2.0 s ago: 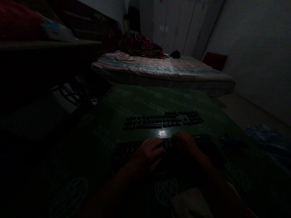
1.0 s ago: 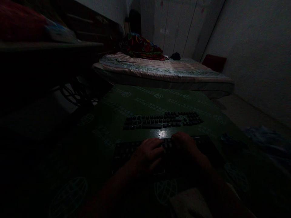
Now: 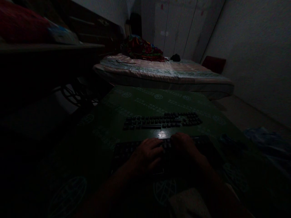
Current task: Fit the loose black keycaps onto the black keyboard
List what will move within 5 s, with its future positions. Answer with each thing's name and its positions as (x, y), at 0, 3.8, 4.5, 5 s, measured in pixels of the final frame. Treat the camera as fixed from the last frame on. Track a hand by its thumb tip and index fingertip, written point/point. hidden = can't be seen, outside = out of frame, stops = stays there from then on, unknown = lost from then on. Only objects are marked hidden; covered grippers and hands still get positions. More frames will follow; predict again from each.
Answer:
left hand: (160, 158)/(164, 152) (151, 165)/(155, 153) (157, 156)/(157, 141) (159, 156)/(158, 142)

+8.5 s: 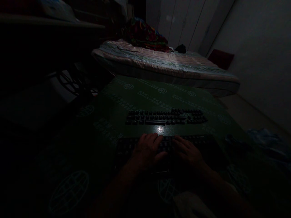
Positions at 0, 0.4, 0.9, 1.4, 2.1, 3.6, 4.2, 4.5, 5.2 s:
left hand: (164, 153)/(163, 140) (164, 153)/(163, 139) (164, 153)/(162, 139) (164, 152)/(163, 139) (163, 151)/(164, 139) (168, 155)/(173, 149) stops
right hand: (177, 154)/(172, 150) (173, 157)/(171, 152) (175, 157)/(174, 151) (175, 158)/(174, 151) (192, 172)/(189, 166) (190, 170)/(186, 165) stops

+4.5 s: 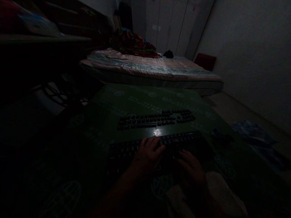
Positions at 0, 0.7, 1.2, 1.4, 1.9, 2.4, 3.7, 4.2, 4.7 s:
black keycap: hidden hidden hidden hidden hidden (167, 111) (165, 116) (166, 153) (166, 158)
left hand: (160, 154)/(165, 147) (160, 154)/(164, 148) (159, 155)/(164, 147) (159, 155)/(164, 147) (160, 155)/(164, 147) (160, 156)/(164, 148) (160, 156)/(163, 148) (165, 160)/(168, 158) (165, 171)/(165, 167)
right hand: (181, 167)/(177, 162) (181, 166)/(177, 161) (181, 166)/(177, 161) (181, 166)/(177, 161) (180, 147)/(177, 145) (168, 112)/(166, 112) (166, 119)/(165, 120) (172, 162)/(167, 159) (172, 173)/(167, 166)

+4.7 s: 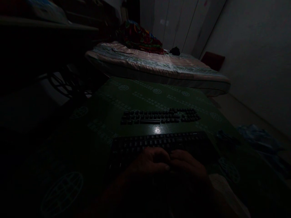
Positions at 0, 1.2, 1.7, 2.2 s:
black keycap: (170, 156) (162, 146) stops
left hand: (169, 170)/(169, 165) (162, 150)/(162, 149) stops
right hand: (175, 172)/(170, 165) (174, 146)/(173, 146) (174, 146)/(173, 147) (174, 151)/(170, 148)

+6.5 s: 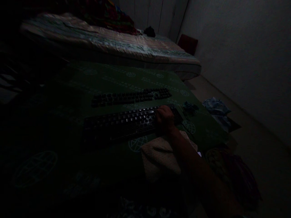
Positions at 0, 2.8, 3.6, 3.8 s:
right hand: (157, 112)/(155, 115) (159, 143)/(156, 145) (159, 146)/(154, 143) (159, 150)/(155, 146)

